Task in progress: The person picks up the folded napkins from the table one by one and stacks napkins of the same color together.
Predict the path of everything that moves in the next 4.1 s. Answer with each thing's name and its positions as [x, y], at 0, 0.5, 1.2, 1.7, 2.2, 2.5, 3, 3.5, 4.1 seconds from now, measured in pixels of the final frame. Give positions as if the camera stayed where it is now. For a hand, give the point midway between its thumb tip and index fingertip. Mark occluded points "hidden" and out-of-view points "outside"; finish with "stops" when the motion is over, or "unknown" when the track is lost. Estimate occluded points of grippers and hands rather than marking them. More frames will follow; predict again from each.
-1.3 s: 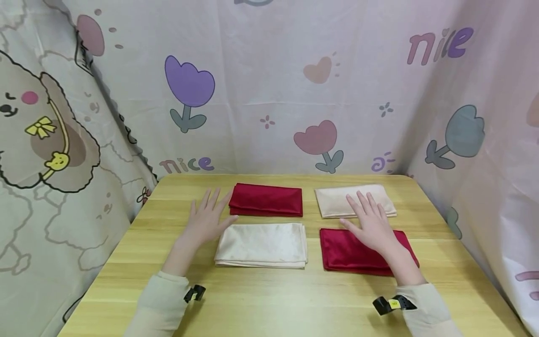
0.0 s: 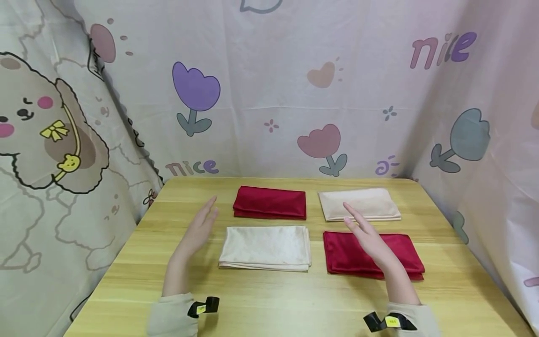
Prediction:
left hand: [209, 202] [203, 202] [200, 212] [201, 217] [197, 220] [199, 222] [202, 223] [207, 224] [216, 224]
right hand: [341, 212] [333, 217] [314, 225] [309, 228] [315, 229] stops

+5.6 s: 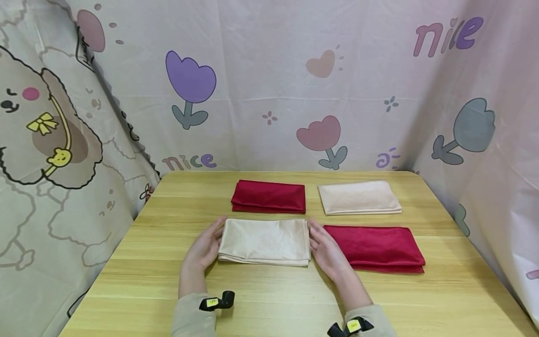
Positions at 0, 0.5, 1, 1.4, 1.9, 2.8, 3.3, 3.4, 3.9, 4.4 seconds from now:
folded cream napkin: [265, 242] [267, 242] [267, 242] [267, 243] [269, 241] [270, 237] [271, 235] [272, 235] [274, 232] [277, 230]
left hand: [217, 220] [226, 222] [233, 228] [233, 235] [234, 234] [237, 227] [237, 227] [238, 227] [241, 225] [243, 224]
right hand: [306, 227] [297, 231] [295, 234] [296, 233] [296, 232] [296, 234] [297, 234] [298, 233] [302, 231] [305, 230]

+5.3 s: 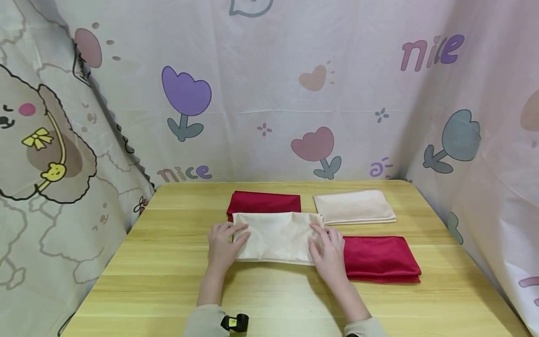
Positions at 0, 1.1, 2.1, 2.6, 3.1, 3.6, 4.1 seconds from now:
folded cream napkin: [275, 237] [284, 232] [292, 228] [296, 226] [302, 227] [306, 227] [310, 227]
left hand: [243, 232] [251, 226] [258, 221] [262, 219] [268, 220] [274, 220] [278, 220]
right hand: [305, 236] [314, 232] [322, 229] [327, 227] [331, 229] [336, 229] [340, 228]

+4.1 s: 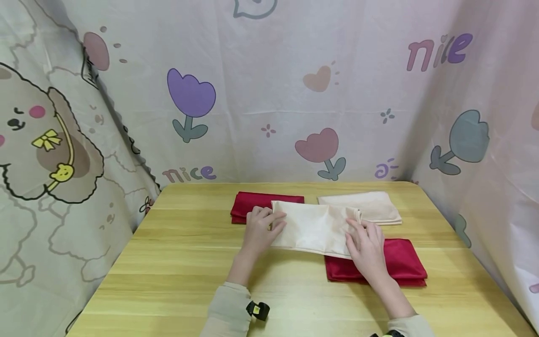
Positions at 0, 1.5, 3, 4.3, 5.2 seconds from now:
folded cream napkin: [314, 228] [324, 220] [332, 216] [344, 210] [350, 208]
left hand: [282, 221] [290, 216] [298, 213] [310, 209] [315, 208]
right hand: [344, 230] [355, 220] [363, 213] [374, 207] [381, 205]

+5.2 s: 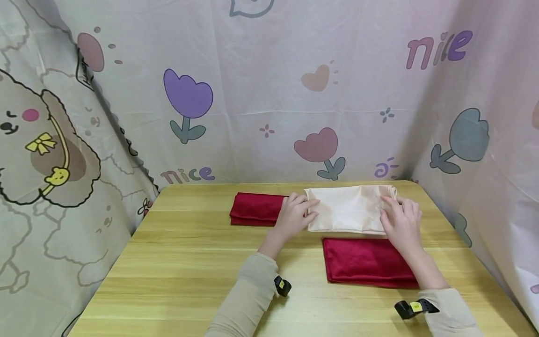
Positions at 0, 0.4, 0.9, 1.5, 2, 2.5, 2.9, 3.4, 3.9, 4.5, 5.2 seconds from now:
folded cream napkin: [349, 209] [352, 208] [355, 207] stops
left hand: [315, 209] [317, 206] [320, 205] [323, 204] [324, 205] [326, 204] [326, 203] [327, 203] [327, 204] [326, 205] [324, 206]
right hand: [381, 205] [384, 204] [387, 202] [390, 200] [390, 200] [390, 199] [390, 198] [389, 196] [386, 193] [383, 192] [381, 193]

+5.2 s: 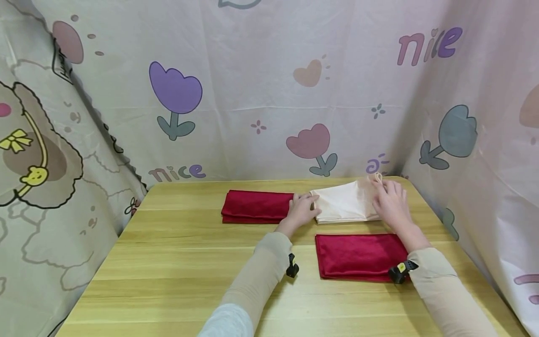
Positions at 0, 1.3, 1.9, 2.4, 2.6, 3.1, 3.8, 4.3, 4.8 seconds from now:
right hand: [372, 190] [370, 196] [370, 200] [371, 201] [372, 201] [373, 202] [380, 201] [386, 202] [394, 206]

